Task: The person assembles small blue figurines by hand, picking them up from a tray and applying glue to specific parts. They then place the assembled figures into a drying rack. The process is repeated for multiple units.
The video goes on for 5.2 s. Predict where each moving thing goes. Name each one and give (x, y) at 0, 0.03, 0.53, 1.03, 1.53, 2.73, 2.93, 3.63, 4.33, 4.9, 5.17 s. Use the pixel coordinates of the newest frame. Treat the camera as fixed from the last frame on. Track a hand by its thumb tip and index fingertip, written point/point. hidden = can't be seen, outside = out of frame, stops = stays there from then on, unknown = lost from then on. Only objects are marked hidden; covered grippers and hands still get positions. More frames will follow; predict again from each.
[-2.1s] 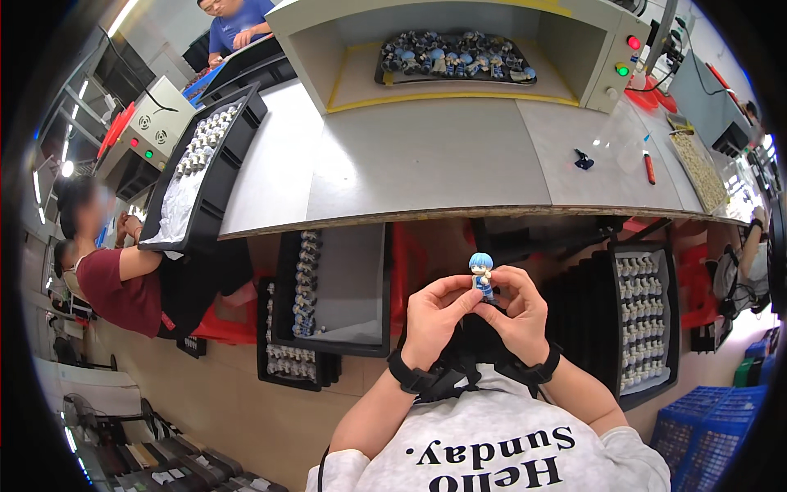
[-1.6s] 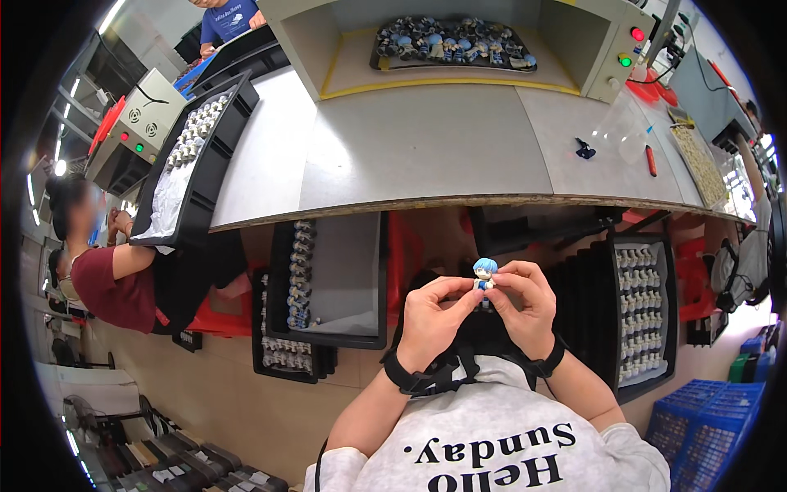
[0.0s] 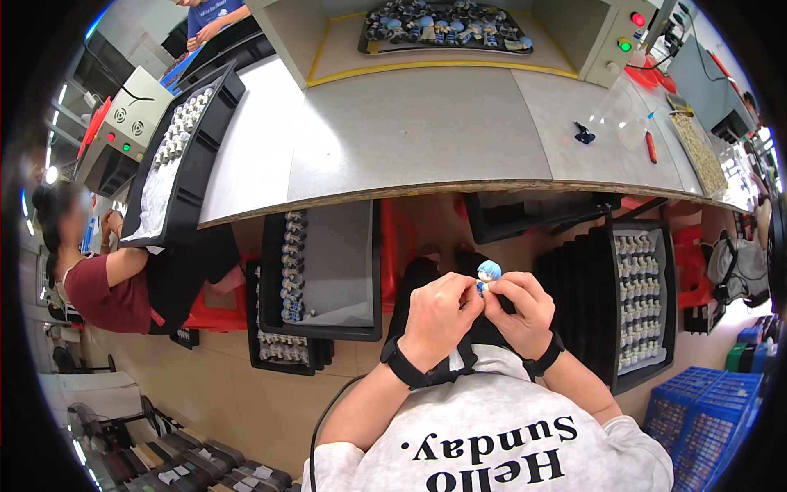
blue-haired figurine: (487, 279) (487, 279) (486, 273) (482, 277) (481, 280) (486, 279) (486, 278) (472, 268) (483, 264) (483, 273) (481, 273)
white glue bottle with blue nozzle: (633, 134) (633, 134) (633, 134) (633, 134) (633, 134) (633, 134) (633, 134) (633, 134) (598, 179) (543, 263) (544, 262)
left hand: (475, 291)/(473, 285) (475, 291)/(473, 285) (477, 286)/(475, 272) (475, 293)/(470, 287) (475, 292)/(469, 297) (481, 291)/(480, 288) (479, 289)/(477, 287) (462, 275)/(462, 272) (471, 274)/(471, 273) (467, 286)/(471, 280) (468, 286)/(470, 282)
right hand: (487, 292)/(494, 285) (487, 293)/(493, 285) (486, 290)/(489, 280) (484, 293)/(486, 283) (488, 292)/(487, 283) (491, 291)/(493, 280) (488, 291)/(491, 277) (639, 158)/(665, 158) (592, 190)/(590, 166) (545, 278)/(534, 251) (547, 277)/(534, 252)

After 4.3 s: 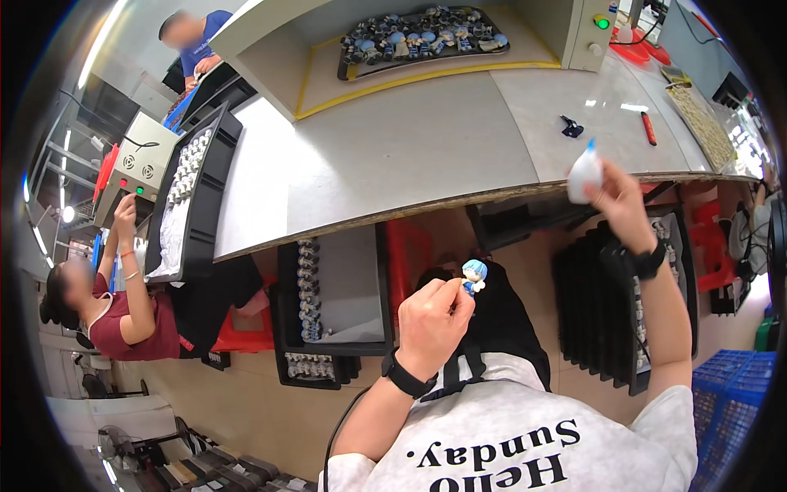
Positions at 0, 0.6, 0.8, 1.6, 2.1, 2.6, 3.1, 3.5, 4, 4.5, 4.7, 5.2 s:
blue-haired figurine: (472, 278) (474, 287) (473, 287) (472, 287) (472, 289) (471, 289) (465, 287) (475, 284) (488, 288) (486, 290) (485, 289) (487, 295)
white glue bottle with blue nozzle: (584, 176) (524, 276) (522, 276) (517, 281) (513, 288) (513, 291) (639, 126) stops
left hand: (462, 290)/(461, 288) (459, 301)/(462, 295) (460, 301)/(462, 296) (459, 302)/(461, 298) (461, 303)/(461, 302) (458, 301)/(459, 299) (452, 297)/(453, 293) (460, 296)/(463, 288) (475, 301)/(477, 292) (475, 306)/(475, 287) (475, 305)/(475, 286) (477, 313)/(481, 294)
right hand: (584, 187)/(580, 162) (538, 287)/(521, 261) (539, 286)/(521, 262) (538, 287)/(519, 266) (540, 296)/(521, 275) (539, 297)/(525, 275) (626, 138)/(635, 124) (631, 128)/(658, 121) (499, 302)/(503, 290) (497, 302)/(503, 294) (495, 300)/(502, 293) (495, 309)/(503, 299)

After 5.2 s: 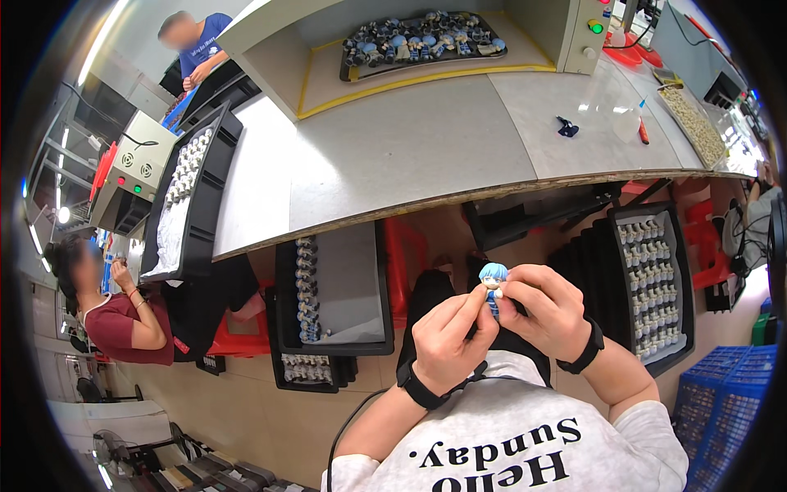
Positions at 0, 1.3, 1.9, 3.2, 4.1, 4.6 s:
blue-haired figurine: (492, 285) (502, 294) (506, 297) (507, 303) stops
left hand: (482, 304)/(485, 285) (494, 319)/(495, 298) (502, 316)/(497, 294) (499, 324)/(503, 310) (504, 326)/(507, 312) (504, 326)/(509, 311)
right hand: (500, 299)/(508, 288) (511, 307)/(518, 295) (515, 305)/(521, 296) (514, 311)/(519, 305) stops

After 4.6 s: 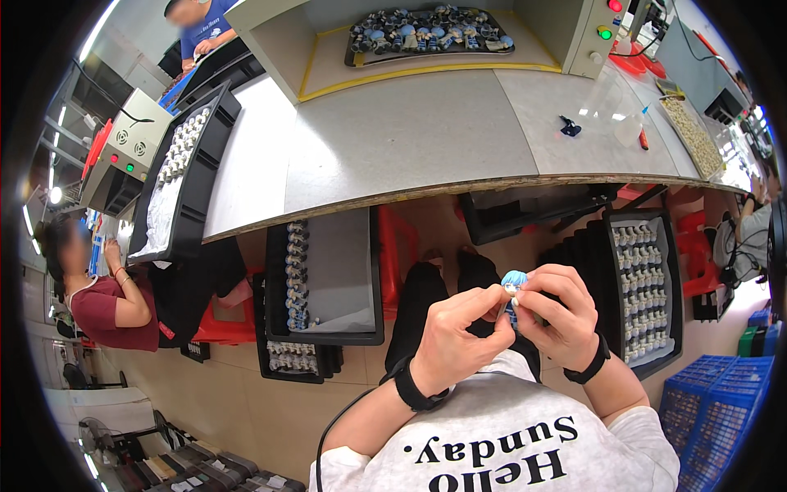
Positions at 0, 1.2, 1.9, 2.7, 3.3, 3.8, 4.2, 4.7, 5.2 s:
blue-haired figurine: (513, 295) (516, 297) (514, 296) (513, 285) (505, 298) (490, 285) (491, 289) stops
left hand: (503, 317)/(509, 302) (502, 318)/(508, 301) (502, 315)/(509, 299) (509, 309)/(511, 294) (497, 300)/(497, 267) (485, 292)/(483, 259) (481, 293)/(484, 267) (487, 297)/(485, 267) (493, 298)/(489, 266)
right hand: (518, 306)/(522, 296) (522, 302)/(532, 290) (522, 301)/(527, 293) (520, 292)/(526, 284) (516, 294)/(514, 292) (500, 305)/(508, 292) stops

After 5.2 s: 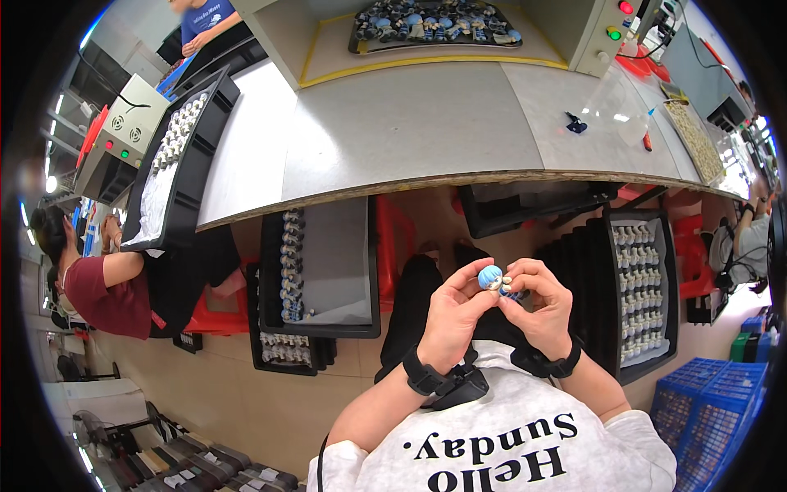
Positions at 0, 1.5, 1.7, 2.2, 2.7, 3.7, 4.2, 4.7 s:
blue-haired figurine: (499, 283) (490, 283) (489, 283) (488, 285) (486, 284) (491, 262) stops
left hand: (495, 292)/(492, 260) (483, 287)/(485, 254) (483, 288)/(486, 255) (483, 287)/(483, 256) (483, 287)/(483, 257) (490, 259)/(489, 237) stops
right hand: (500, 302)/(507, 291) (499, 296)/(498, 288) (500, 297)/(499, 290) (498, 298)/(498, 290) (496, 297)/(495, 288) (502, 270)/(499, 267) stops

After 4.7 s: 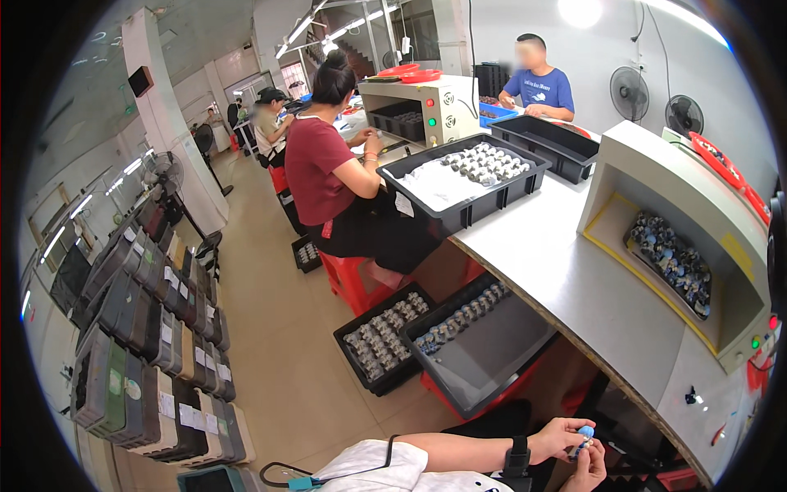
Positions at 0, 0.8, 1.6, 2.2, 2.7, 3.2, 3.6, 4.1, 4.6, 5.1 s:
blue-haired figurine: (584, 439) (584, 440) (582, 439) (577, 409) (568, 412) (564, 419) (566, 419) (563, 420) (569, 414) (569, 413)
left hand: (587, 436)/(594, 427) (587, 437)/(594, 428) (586, 437)/(594, 427) (570, 408)/(584, 388) (562, 405)/(577, 388) (561, 415)/(572, 399) (562, 416)/(574, 399) (560, 417)/(573, 400) (565, 409)/(577, 392) (564, 410)/(576, 393)
right hand: (584, 449)/(584, 446) (584, 450)/(583, 447) (583, 451)/(583, 447) (663, 443)/(695, 399) unknown

